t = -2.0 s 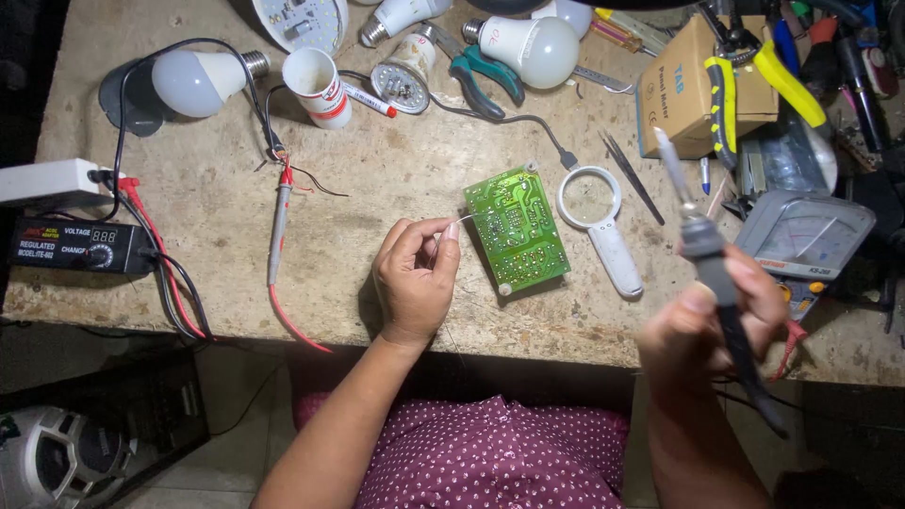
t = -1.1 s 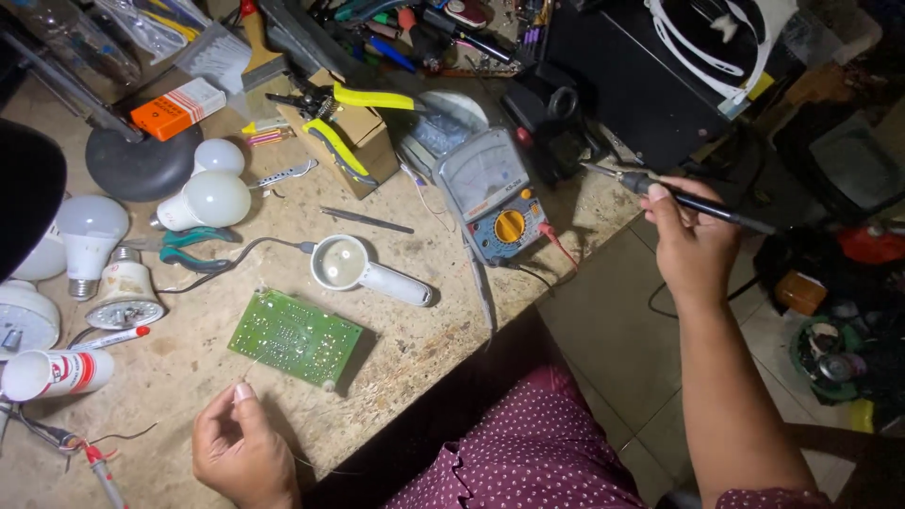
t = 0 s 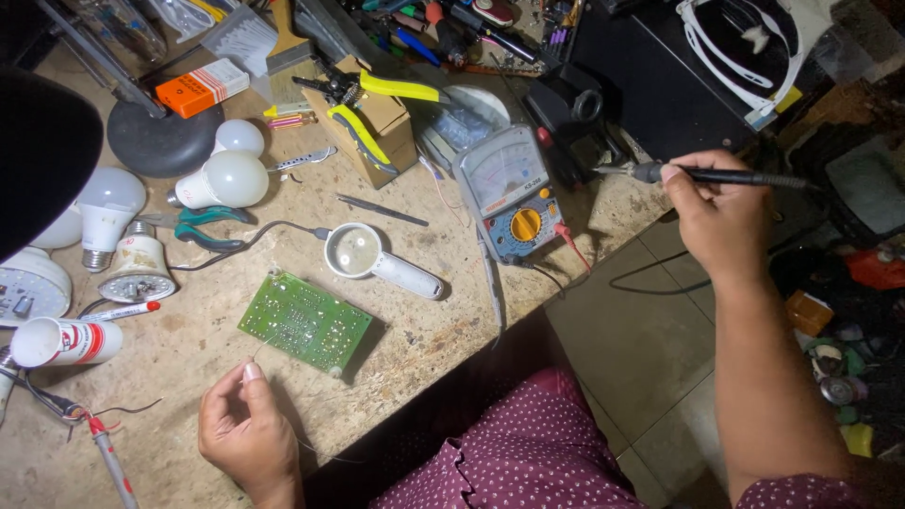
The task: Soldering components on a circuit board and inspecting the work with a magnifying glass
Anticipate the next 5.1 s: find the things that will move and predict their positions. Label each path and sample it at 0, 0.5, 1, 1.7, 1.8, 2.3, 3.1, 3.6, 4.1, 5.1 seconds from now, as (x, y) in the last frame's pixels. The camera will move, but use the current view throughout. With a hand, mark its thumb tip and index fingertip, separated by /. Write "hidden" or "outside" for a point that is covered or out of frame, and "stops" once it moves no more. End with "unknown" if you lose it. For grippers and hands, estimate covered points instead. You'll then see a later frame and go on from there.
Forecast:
soldering iron: (686, 174) (679, 171) (668, 174) (652, 219) (645, 229) (653, 214) (679, 207) (680, 184) (673, 189) (675, 196)
right hand: (672, 171)/(670, 168) (675, 173)/(679, 154) (676, 161)/(655, 184) (636, 215)/(631, 198) (631, 225)/(625, 207) (637, 210)/(643, 197) (678, 200)/(672, 195) (666, 184)/(668, 170) (652, 194)/(647, 176) (650, 200)/(643, 184)

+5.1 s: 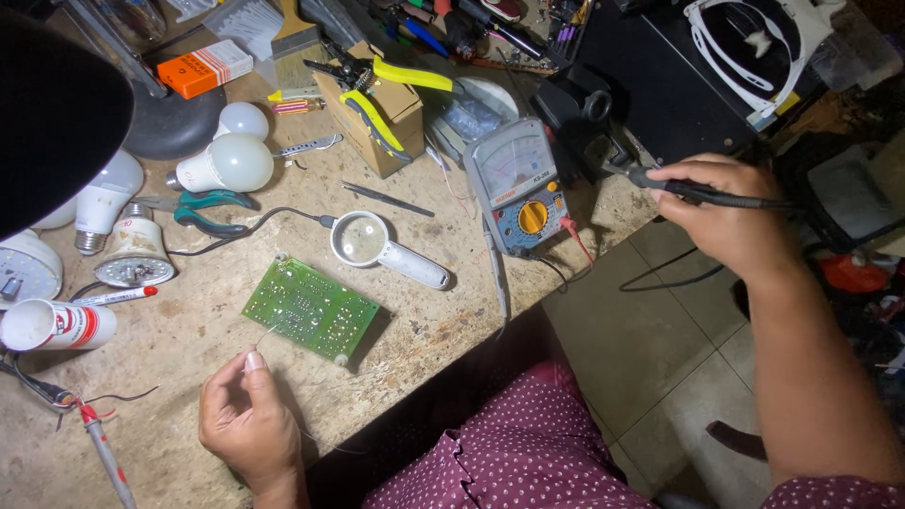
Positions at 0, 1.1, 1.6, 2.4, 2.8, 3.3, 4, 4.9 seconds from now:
soldering iron: (682, 188) (696, 167) (718, 172) (685, 194) (717, 214) (823, 194) (672, 196) (712, 228)
right hand: (657, 192)/(650, 177) (699, 157)/(685, 167) (723, 160)/(721, 166) (663, 199)/(656, 179) (731, 214)/(718, 202) (840, 227)/(842, 198) (652, 199)/(651, 181) (738, 228)/(716, 215)

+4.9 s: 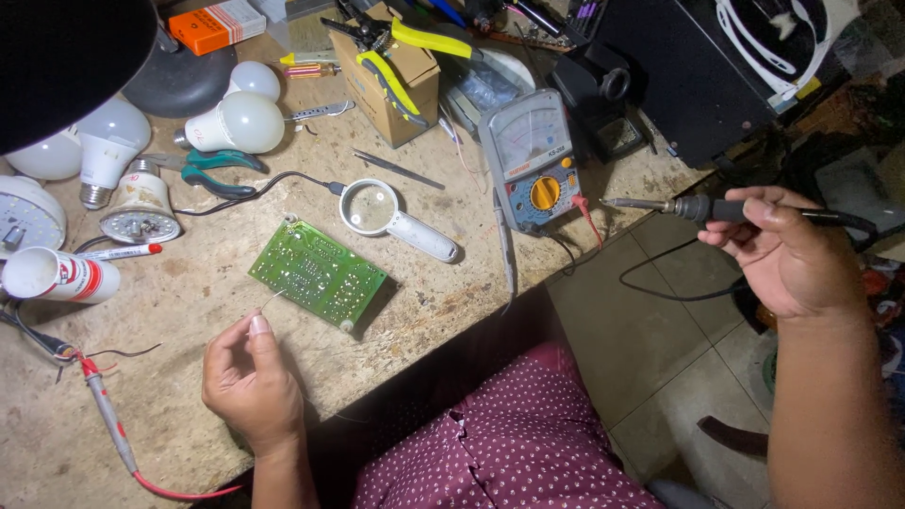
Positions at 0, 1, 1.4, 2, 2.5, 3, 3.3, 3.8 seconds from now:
soldering iron: (728, 211) (474, 262) (464, 271) (447, 254) (432, 267) (417, 257) (413, 257) (406, 267)
thin solder wire: (260, 312) (282, 307) (280, 308) (271, 305) (285, 305) (282, 297) (269, 300) (287, 296)
left hand: (254, 323)/(251, 318) (261, 317)/(258, 312) (260, 315)/(257, 310) (244, 315)/(243, 307) (258, 311)/(247, 300) (257, 298)/(242, 289) (239, 303)/(229, 287) (262, 294)/(253, 312)
right hand: (754, 210)/(732, 198) (483, 272)/(474, 254) (466, 267)/(459, 261) (470, 250)/(439, 239) (426, 268)/(431, 247) (402, 263)/(413, 244) (401, 264)/(411, 246) (394, 274)/(405, 256)

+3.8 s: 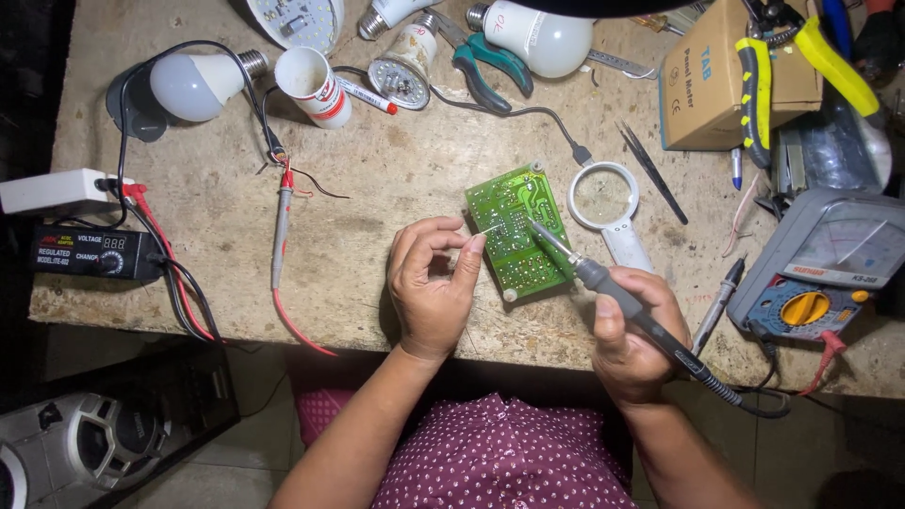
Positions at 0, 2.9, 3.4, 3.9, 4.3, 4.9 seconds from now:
thin solder wire: (478, 236) (424, 262) (424, 262) (424, 262) (444, 224) (470, 239)
right hand: (604, 296)/(620, 282) (622, 309)/(629, 283) (626, 309)/(632, 283) (622, 301)/(634, 275) (601, 300)/(612, 280) (607, 288)/(622, 268)

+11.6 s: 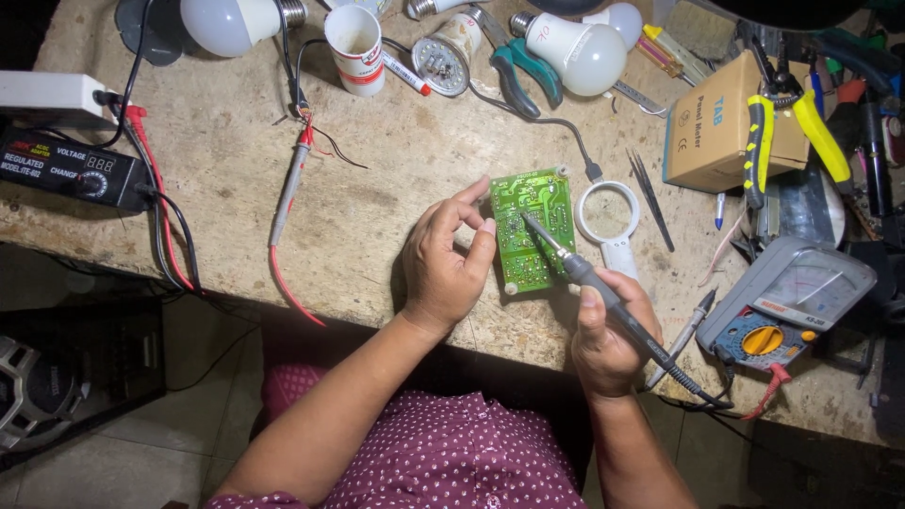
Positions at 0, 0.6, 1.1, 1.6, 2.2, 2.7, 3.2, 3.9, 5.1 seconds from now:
soldering iron: (597, 288) (598, 290) (647, 309) (743, 355) (824, 420) (892, 448) (693, 284) (674, 272) (620, 306)
thin solder wire: (491, 221) (489, 218) (444, 199) (439, 226) stops
white magnifying glass: (615, 242) (615, 242) (615, 242) (615, 242) (611, 257) (638, 307) (487, 261) (500, 259) (493, 264)
left hand: (490, 224)/(479, 233) (487, 221)/(477, 230) (448, 207)/(441, 211) (558, 279)/(552, 273) (642, 304)/(638, 312) (636, 327)/(644, 292) (485, 290)/(482, 248) (493, 275)/(494, 235) (493, 283)/(490, 240)
right hand: (587, 291)/(600, 280) (593, 292)/(604, 280) (645, 308)/(655, 294) (742, 363)/(743, 340) (832, 432)/(827, 410) (896, 473)/(884, 419) (693, 275)/(695, 263) (674, 266)/(677, 254) (598, 295)/(611, 286)

